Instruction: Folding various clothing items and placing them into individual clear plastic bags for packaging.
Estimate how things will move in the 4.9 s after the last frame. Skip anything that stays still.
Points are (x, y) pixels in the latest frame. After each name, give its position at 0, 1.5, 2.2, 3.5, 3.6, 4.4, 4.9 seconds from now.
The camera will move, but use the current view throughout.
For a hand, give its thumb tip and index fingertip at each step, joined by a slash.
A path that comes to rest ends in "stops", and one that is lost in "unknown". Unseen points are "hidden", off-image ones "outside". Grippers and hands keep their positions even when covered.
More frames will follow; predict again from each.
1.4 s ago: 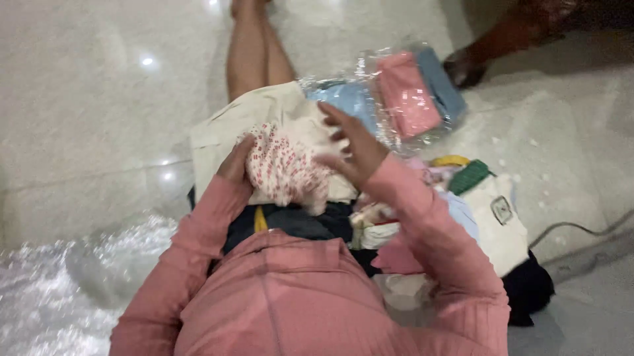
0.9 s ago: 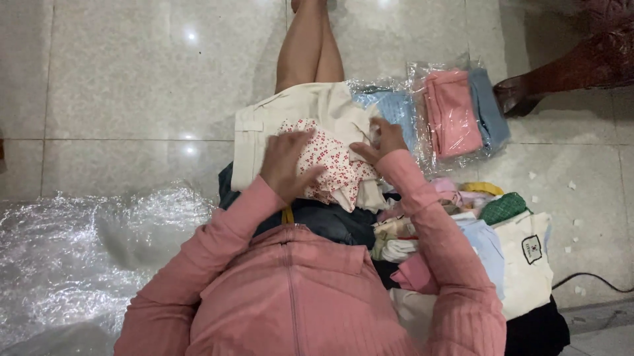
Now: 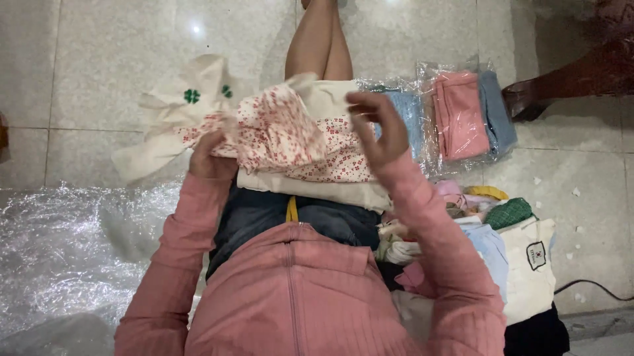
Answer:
cream garment with red floral print: (277, 133) (272, 157) (289, 148) (310, 121) (312, 119) (313, 133) (309, 149)
left hand: (217, 134)/(229, 118) (156, 161)/(199, 132) (188, 120)/(209, 114) (281, 137)/(275, 122) (281, 158)/(275, 131) (249, 167)/(253, 159) (250, 213)/(254, 210)
right hand: (350, 120)/(348, 104) (352, 147)/(374, 115) (391, 129)/(389, 133) (365, 134)/(364, 132) (350, 151)/(345, 141) (382, 195)/(381, 184) (401, 216)/(402, 201)

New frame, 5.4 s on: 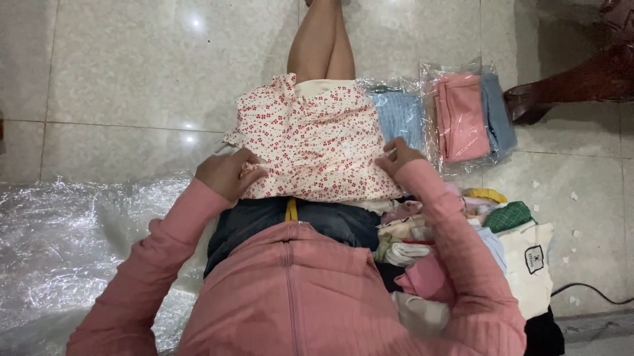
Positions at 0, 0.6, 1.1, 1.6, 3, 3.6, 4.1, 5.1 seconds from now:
cream garment with red floral print: (312, 143) (307, 149) (310, 148) (310, 148) (314, 155) (314, 153) (325, 150) (330, 147)
left hand: (263, 172)/(254, 167) (279, 101)/(275, 66) (282, 109)/(296, 89) (265, 108)/(263, 103) (289, 177)/(295, 133) (309, 178)/(325, 165) (308, 193)/(327, 153) (287, 153)/(293, 139)
right hand: (376, 160)/(388, 151) (352, 102)/(343, 79) (367, 97)/(373, 88) (385, 142)/(384, 139) (388, 140)/(403, 140) (393, 146)/(397, 147) (413, 141)/(426, 142) (414, 142)/(421, 141)

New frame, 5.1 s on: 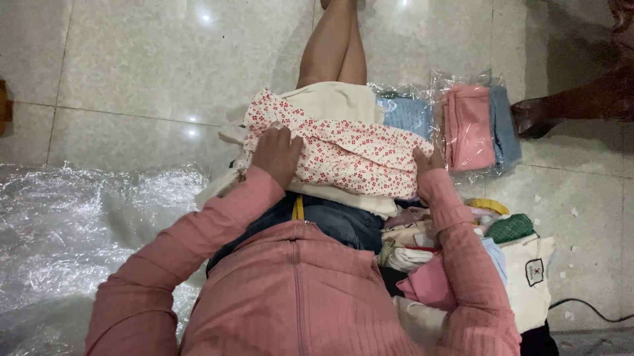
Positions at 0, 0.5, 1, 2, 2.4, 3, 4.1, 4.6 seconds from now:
cream garment with red floral print: (335, 151) (346, 153) (295, 144) (281, 145) (280, 134) (295, 143) (331, 85) (315, 135)
left hand: (292, 156)/(298, 142) (355, 179)/(361, 154) (325, 151)/(346, 149) (315, 204)/(326, 191) (322, 178)/(313, 132) (308, 174)/(289, 133) (322, 105)/(311, 42) (315, 174)/(303, 145)
right hand: (419, 151)/(425, 149) (436, 136)/(448, 137) (308, 112)/(318, 105) (297, 117)/(273, 102) (299, 142)/(292, 114) (330, 140)/(340, 135) (375, 94)/(371, 86) (336, 127)/(349, 94)

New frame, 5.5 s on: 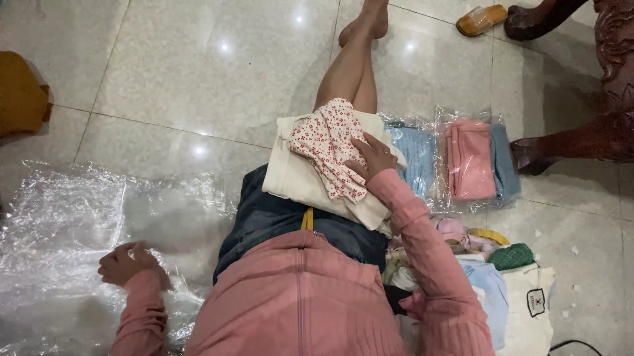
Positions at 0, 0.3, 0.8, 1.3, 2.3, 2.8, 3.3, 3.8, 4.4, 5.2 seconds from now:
cream garment with red floral print: (332, 145) (333, 146) (352, 138) (352, 138) (352, 138) (352, 138) (352, 138) (352, 138) (352, 138) (337, 145)
clear plastic bag: (149, 232) (133, 232) (191, 131) (258, 91) (298, 119) (310, 120) (311, 82) (248, 83) (259, 99) (294, 107)
left hand: (138, 246)/(131, 250) (92, 224)/(91, 234) (206, 72)/(194, 81) (322, 101)/(298, 71) (348, 167)/(323, 126) (320, 148)/(327, 134) (270, 138)/(277, 104) (318, 185)/(311, 149) (239, 130)/(244, 115) (279, 140)/(281, 120)
right hand: (347, 165)/(353, 142) (351, 164)/(355, 143) (305, 189)/(307, 144) (353, 140)/(333, 134) (354, 140)/(323, 129) (318, 155)/(326, 135) (339, 102)/(329, 87) (287, 136)/(285, 107) (349, 138)/(386, 90) (345, 180)/(354, 146)

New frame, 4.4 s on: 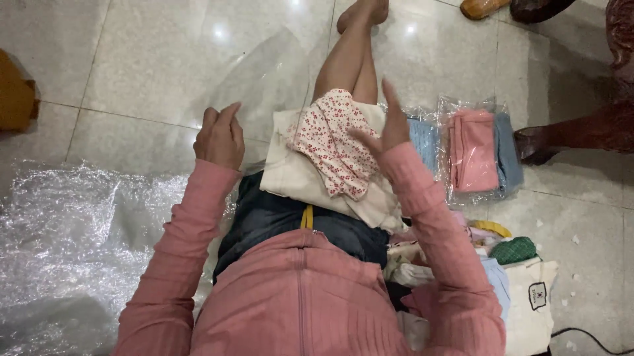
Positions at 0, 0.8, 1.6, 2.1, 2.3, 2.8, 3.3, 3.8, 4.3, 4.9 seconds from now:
cream garment with red floral print: (335, 140) (335, 137) (359, 160) (361, 160) (353, 144) (348, 128) (344, 118) (343, 101) (354, 92) (356, 98)
clear plastic bag: (253, 89) (289, 97) (292, 119) (306, 117) (323, 99) (339, 104) (346, 95) (347, 109) (354, 118) (356, 136)
left hand: (233, 123)/(238, 107) (274, 132)/(276, 111) (314, 133)/(322, 123) (342, 144)/(346, 130) (356, 158)/(362, 142) (354, 159)/(369, 133) (359, 171)/(370, 157) (385, 186)/(396, 181) (343, 188)/(368, 174) (305, 149)/(287, 137)
right hand: (347, 129)/(385, 77) (344, 172)/(353, 137) (378, 201)/(367, 164) (364, 197)/(357, 161) (360, 187)/(363, 150) (353, 172)/(374, 134) (353, 152)/(371, 116) (346, 138)/(352, 110) (350, 163)/(370, 125) (422, 144)/(442, 135)

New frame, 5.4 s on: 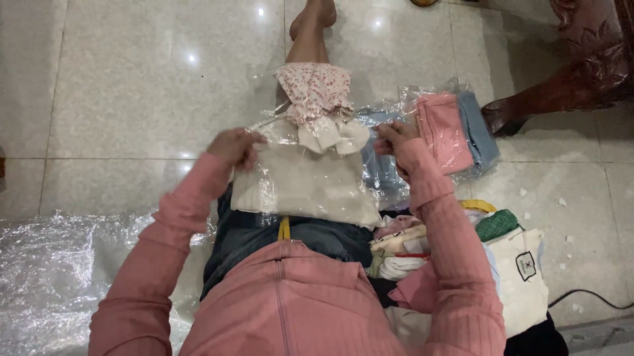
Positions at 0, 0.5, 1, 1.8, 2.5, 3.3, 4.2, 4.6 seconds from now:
cream garment with red floral print: (315, 99) (329, 61) (310, 138) (309, 137) (307, 140) (315, 133) (369, 98) (403, 139)
clear plastic bag: (312, 133) (320, 68) (305, 143) (306, 143) (304, 145) (305, 137) (361, 99) (399, 138)
left hand: (258, 137)/(263, 141) (245, 124)/(241, 126) (264, 145)/(253, 109) (313, 154)/(298, 125) (310, 153)/(294, 125) (293, 211)/(294, 200) (322, 138)/(322, 132) (313, 154)/(317, 146)
right hand: (381, 128)/(378, 129) (400, 129)/(393, 128) (352, 135)/(354, 115) (309, 145)/(314, 122) (307, 148)/(310, 125) (329, 180)/(316, 158) (394, 121)/(382, 128) (390, 178)/(394, 183)

